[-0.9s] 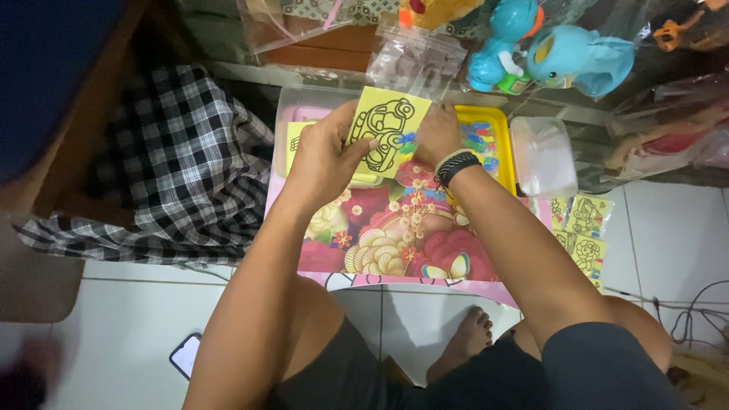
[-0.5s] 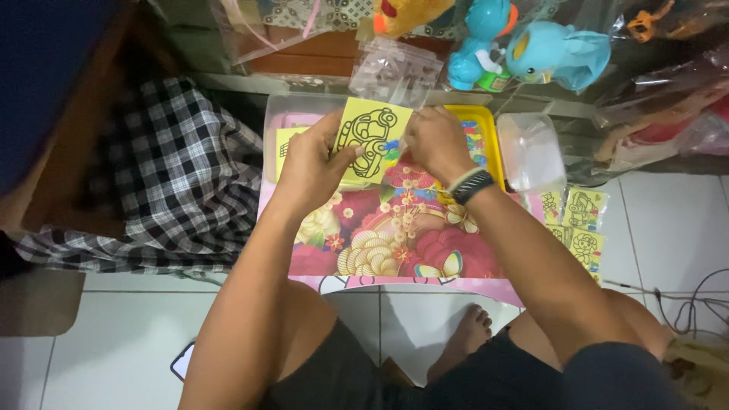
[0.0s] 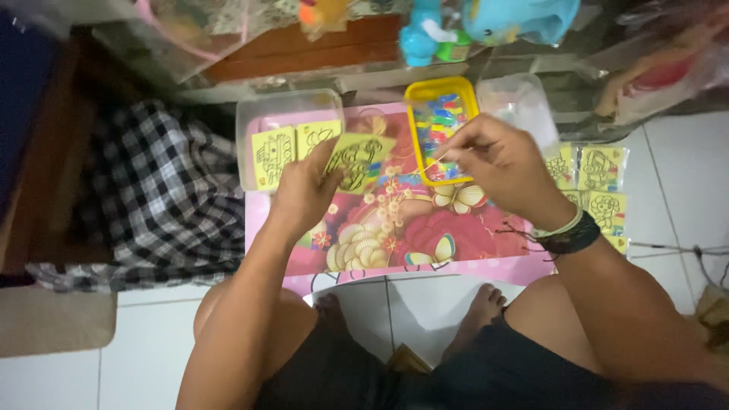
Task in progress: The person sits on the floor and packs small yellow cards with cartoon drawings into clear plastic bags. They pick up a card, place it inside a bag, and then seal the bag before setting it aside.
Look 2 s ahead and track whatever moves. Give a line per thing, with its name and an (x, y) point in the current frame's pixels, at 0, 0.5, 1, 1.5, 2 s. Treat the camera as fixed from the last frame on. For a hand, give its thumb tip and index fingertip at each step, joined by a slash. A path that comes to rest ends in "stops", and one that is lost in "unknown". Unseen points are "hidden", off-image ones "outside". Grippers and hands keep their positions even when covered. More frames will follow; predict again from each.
yellow car-drawing card in clear bag: (358, 162) (380, 176) (390, 182) (411, 196) (410, 193)
left hand: (338, 175)/(337, 141) (366, 186)/(373, 153) (373, 191)/(383, 159) (394, 204)/(405, 174) (403, 203)/(407, 167)
right hand: (448, 153)/(449, 145) (442, 174)/(438, 173) (455, 154)/(459, 150) (432, 182)/(432, 177) (432, 185)/(428, 172)

